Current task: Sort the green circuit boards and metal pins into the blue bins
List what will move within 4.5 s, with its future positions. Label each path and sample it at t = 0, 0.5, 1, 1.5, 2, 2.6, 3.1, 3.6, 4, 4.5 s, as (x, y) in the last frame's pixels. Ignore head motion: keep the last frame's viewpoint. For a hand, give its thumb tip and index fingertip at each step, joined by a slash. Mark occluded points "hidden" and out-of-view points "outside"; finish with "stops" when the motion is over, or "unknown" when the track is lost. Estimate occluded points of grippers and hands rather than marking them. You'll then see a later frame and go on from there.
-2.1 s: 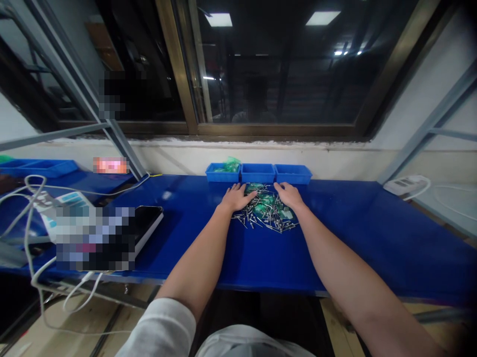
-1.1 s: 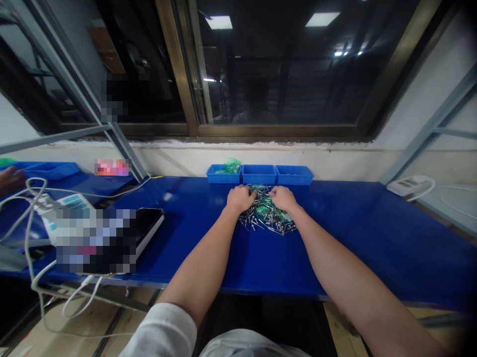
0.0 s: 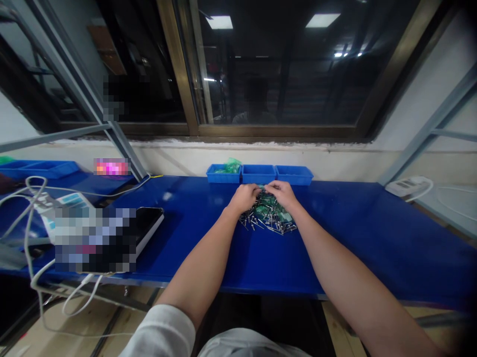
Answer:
metal pin: (264, 186) (278, 179) hidden hidden hidden hidden hidden hidden hidden hidden
left hand: (259, 190)/(261, 194) (251, 184)/(253, 184) (251, 187)/(252, 183) (254, 191)/(254, 189) (255, 193)/(254, 190) (264, 193)/(264, 194) (259, 191)/(261, 194) (257, 187)/(260, 188) (251, 187)/(254, 185) (256, 192)/(254, 188)
right hand: (265, 186)/(266, 191) (281, 179)/(279, 180) (282, 184)/(281, 176) (279, 193)/(286, 194) (279, 191)/(281, 195) (265, 184)/(269, 188) (265, 188)/(265, 190) (272, 183)/(271, 187) (283, 177)/(285, 170) (275, 194)/(278, 194)

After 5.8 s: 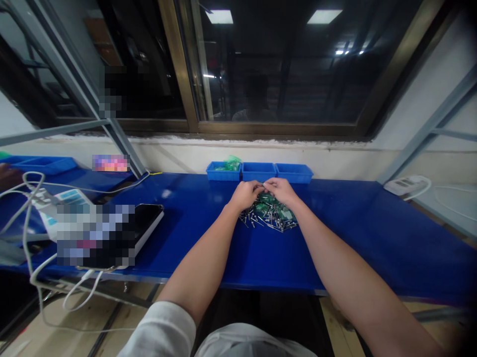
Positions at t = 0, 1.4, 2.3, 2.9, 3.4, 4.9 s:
green circuit board in plastic bag: (260, 186) (260, 186) (260, 188) (260, 187) (262, 183) (231, 167)
left hand: (263, 189)/(264, 189) (257, 186)/(254, 178) (262, 194)/(258, 191) (264, 191)/(261, 185) (255, 186)/(258, 187) (235, 172)/(228, 164)
right hand: (264, 185)/(264, 187) (279, 180)/(283, 165) (264, 193)/(267, 194) (267, 186)/(270, 185) (266, 188)/(268, 188) (265, 187)/(266, 185)

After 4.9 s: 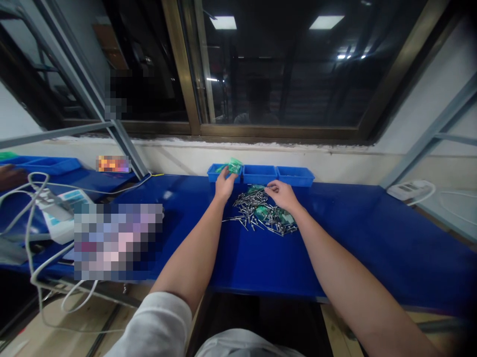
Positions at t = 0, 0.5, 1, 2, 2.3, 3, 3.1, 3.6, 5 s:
left hand: (236, 175)/(229, 166) (263, 195)/(255, 186) (260, 192)/(258, 192) (251, 191)/(253, 191) (252, 192)/(255, 190) (261, 196)/(262, 186) (260, 195)/(263, 190) (262, 185)/(260, 176) unknown
right hand: (266, 190)/(266, 188) (258, 204)/(260, 193) (262, 197)/(264, 191) (272, 187)/(272, 191) (272, 188)/(271, 190) (267, 192)/(267, 187) (264, 193)/(264, 187) (266, 187)/(265, 187) (266, 192)/(264, 188)

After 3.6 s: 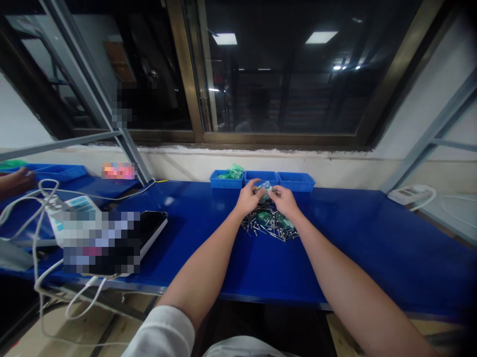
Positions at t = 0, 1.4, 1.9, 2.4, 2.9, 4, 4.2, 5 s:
green circuit board in plastic bag: (263, 188) hidden (231, 174) stops
metal pin: hidden hidden hidden hidden hidden (266, 194) (265, 193) (285, 182)
right hand: (268, 192)/(267, 192) (268, 197)/(266, 193) (265, 201)/(268, 193) (266, 203)/(265, 199) (275, 203)/(276, 204) (267, 192)/(269, 194) (268, 193)/(269, 194) (293, 179)/(288, 181)

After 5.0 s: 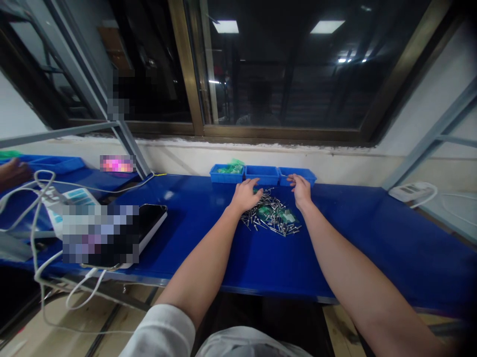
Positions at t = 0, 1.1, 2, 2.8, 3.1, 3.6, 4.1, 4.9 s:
metal pin: hidden hidden (267, 191) (278, 185) hidden hidden hidden hidden
left hand: (261, 190)/(260, 179) (262, 196)/(257, 192) (266, 194)/(266, 189) (262, 188)/(261, 184) (258, 189)/(259, 185) (262, 195)/(257, 189) (260, 195)/(259, 195) (260, 191)/(262, 194)
right hand: (294, 175)/(289, 177) (276, 192)/(275, 186) (269, 193)/(267, 194) (281, 182)/(280, 184) (284, 181)/(289, 170) (265, 199)/(267, 192) (265, 197)/(264, 196) (269, 189)/(267, 189)

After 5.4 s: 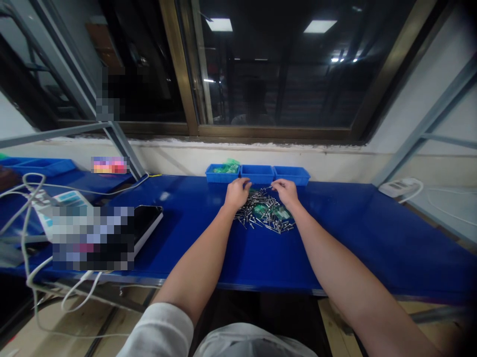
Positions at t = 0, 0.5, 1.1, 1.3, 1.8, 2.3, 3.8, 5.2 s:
left hand: (250, 184)/(251, 181) (247, 183)/(249, 182) (249, 190)/(249, 187) (250, 190)/(249, 188) (258, 192)/(259, 187) (259, 190)/(258, 193) (257, 195)/(257, 195) (257, 189)/(257, 188)
right hand: (272, 184)/(271, 186) (283, 179)/(285, 168) (271, 196)/(273, 197) (271, 197)/(273, 200) (267, 191)/(266, 193) (265, 188)/(266, 190) (262, 198)/(261, 196) (264, 184)/(266, 190)

